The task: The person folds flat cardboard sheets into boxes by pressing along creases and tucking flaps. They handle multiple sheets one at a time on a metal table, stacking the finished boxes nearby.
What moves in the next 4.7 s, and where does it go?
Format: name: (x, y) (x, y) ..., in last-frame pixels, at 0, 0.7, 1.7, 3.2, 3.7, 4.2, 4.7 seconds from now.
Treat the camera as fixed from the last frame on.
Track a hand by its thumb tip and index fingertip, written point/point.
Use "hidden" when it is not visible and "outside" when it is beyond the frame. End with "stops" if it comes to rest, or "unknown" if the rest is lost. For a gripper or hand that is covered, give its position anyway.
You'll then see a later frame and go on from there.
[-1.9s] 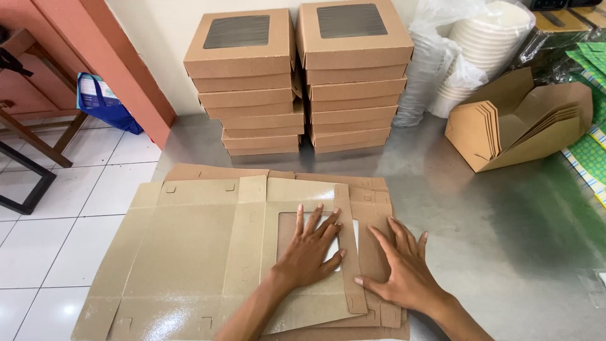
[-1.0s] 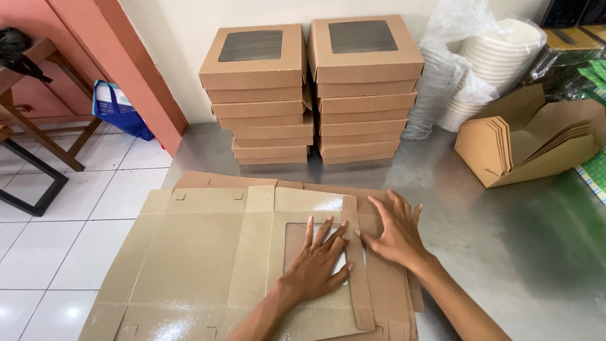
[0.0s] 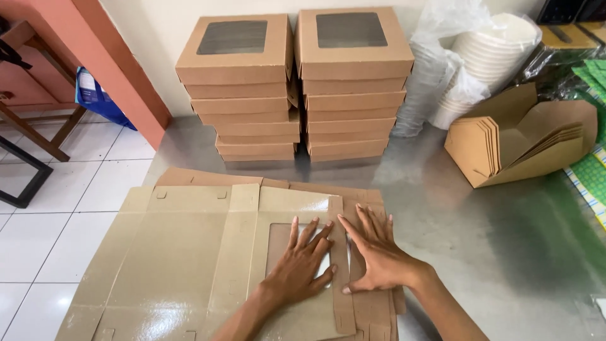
flat cardboard box blank with window: (223, 263) (222, 264) (223, 259) (220, 235) (184, 233) (217, 276) (221, 270)
left hand: (337, 268)/(331, 250) (336, 267)/(331, 249) (333, 265)/(334, 240) (214, 239)/(197, 240) (248, 170)/(245, 159) (329, 255)/(324, 216) (339, 289)/(337, 226)
right hand: (342, 296)/(340, 215) (339, 223)/(350, 203) (344, 313)/(331, 224) (356, 237)/(363, 245) (351, 241)/(347, 242) (348, 250)/(355, 257) (348, 244)/(363, 264)

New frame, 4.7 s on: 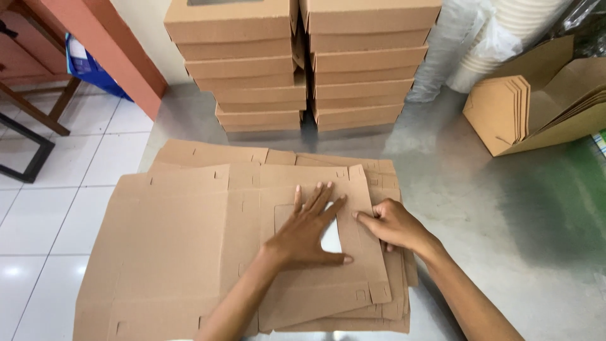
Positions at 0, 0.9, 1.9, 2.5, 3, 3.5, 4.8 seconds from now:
left hand: (349, 264)/(346, 200) (356, 256)/(351, 222) (347, 275)/(352, 232) (349, 276)/(352, 233) (349, 276)/(350, 233) (349, 277)/(351, 233) (354, 269)/(344, 210)
right hand: (358, 218)/(372, 238) (357, 210)/(372, 209) (371, 219)/(382, 238) (367, 225)/(377, 245) (358, 259)/(364, 244) (370, 276)/(350, 194) (348, 222)/(345, 191)

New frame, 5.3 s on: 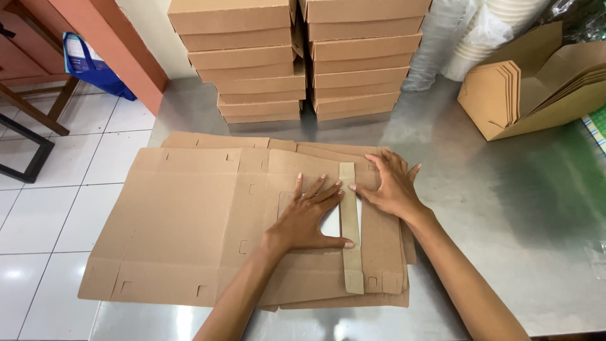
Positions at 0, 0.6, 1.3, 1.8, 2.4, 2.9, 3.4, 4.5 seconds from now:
left hand: (355, 249)/(343, 194) (350, 246)/(343, 195) (349, 262)/(344, 194) (346, 264)/(343, 191) (344, 267)/(343, 192) (343, 266)/(343, 194) (345, 265)/(343, 193) (348, 264)/(333, 175)
right hand: (351, 188)/(365, 156) (357, 250)/(370, 191) (359, 191)/(374, 157) (347, 219)/(370, 161) (352, 284)/(366, 205) (358, 206)/(364, 171) (350, 209)/(362, 160) (375, 233)/(361, 226)

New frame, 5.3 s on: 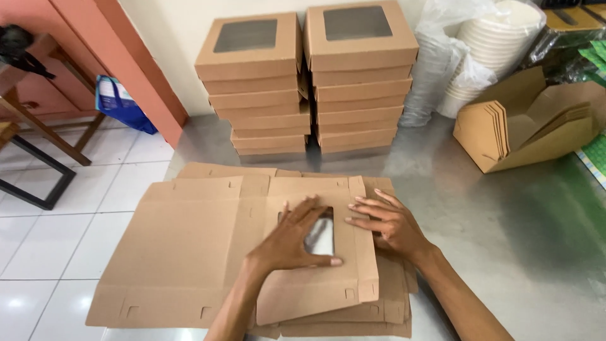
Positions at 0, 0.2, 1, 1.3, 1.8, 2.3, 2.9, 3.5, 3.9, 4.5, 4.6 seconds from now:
flat cardboard box blank with window: (233, 246) (233, 246) (200, 231) (189, 240) (208, 223) (245, 225) (244, 227) (243, 228) (239, 231) (243, 227) (243, 225)
left hand: (340, 268)/(328, 209) (326, 297)/(308, 218) (238, 261)/(263, 247) (255, 224)/(269, 219) (293, 149)/(275, 131) (305, 169)/(302, 151) (362, 294)/(358, 247) (372, 278)/(355, 252) (365, 255)/(350, 248) (362, 262)/(360, 260) (360, 261)/(359, 259)
right hand: (357, 232)/(351, 222) (368, 217)/(347, 218) (355, 241)/(350, 215) (359, 229)/(355, 231) (369, 216)/(371, 228) (354, 216)/(354, 223) (351, 225)/(368, 195) (362, 224)/(367, 200) (364, 231)/(371, 191) (363, 267)/(353, 209) (362, 268)/(352, 208)

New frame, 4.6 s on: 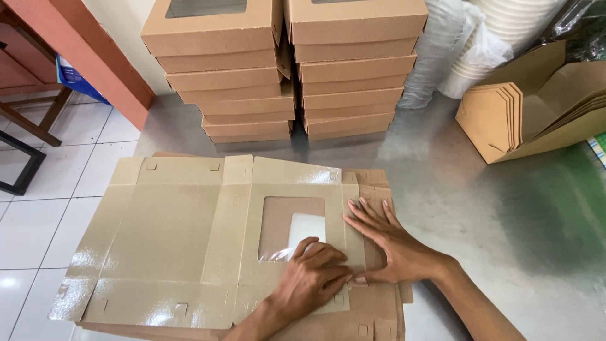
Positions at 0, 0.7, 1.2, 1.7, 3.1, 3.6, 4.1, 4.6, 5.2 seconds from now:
flat cardboard box blank with window: (215, 237) (213, 234) (212, 236) (213, 239) (211, 238) (212, 236) (213, 237) (202, 246) (202, 246)
left hand: (350, 274)/(350, 272) (345, 274)/(347, 273) (336, 281)/(351, 276) (342, 278)/(348, 281) (326, 276)/(350, 273) (350, 288)/(353, 279) (348, 292)/(353, 278) (361, 303)/(352, 241) (361, 301)/(352, 244)
right hand: (352, 283)/(343, 213) (345, 291)/(340, 215) (357, 292)/(342, 221) (343, 287)/(338, 221) (341, 290)/(337, 222) (351, 192)/(355, 178) (355, 199)/(357, 200) (348, 243)/(346, 232) (348, 222)/(347, 198)

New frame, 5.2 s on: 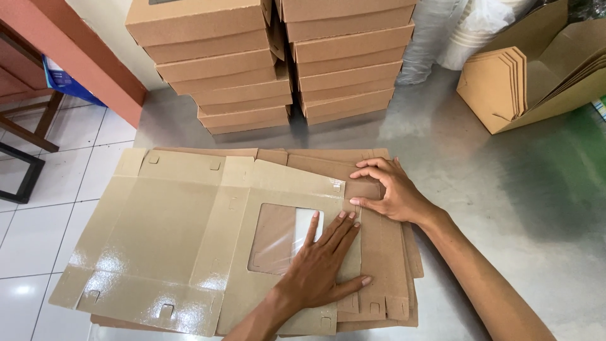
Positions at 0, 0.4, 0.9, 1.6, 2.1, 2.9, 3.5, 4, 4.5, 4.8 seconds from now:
flat cardboard box blank with window: (209, 236) (209, 237) (208, 235) (205, 239) (204, 239) (205, 241) (203, 245) (206, 242) (231, 248) (237, 247)
left hand: (372, 279)/(359, 223) (374, 278)/(359, 223) (374, 280)/(360, 226) (374, 281)/(358, 226) (374, 281)/(358, 227) (372, 280)/(358, 226) (373, 290)/(362, 256) (367, 311)/(356, 314) (403, 293)/(401, 298) (422, 318)/(411, 290)
right hand: (353, 202)/(351, 179) (340, 199)/(348, 175) (360, 199)/(351, 177) (343, 197)/(349, 177) (358, 201)/(351, 180) (355, 203)/(349, 177) (347, 209)/(348, 186) (369, 192)/(372, 197) (375, 192)/(376, 175) (380, 185)/(375, 166)

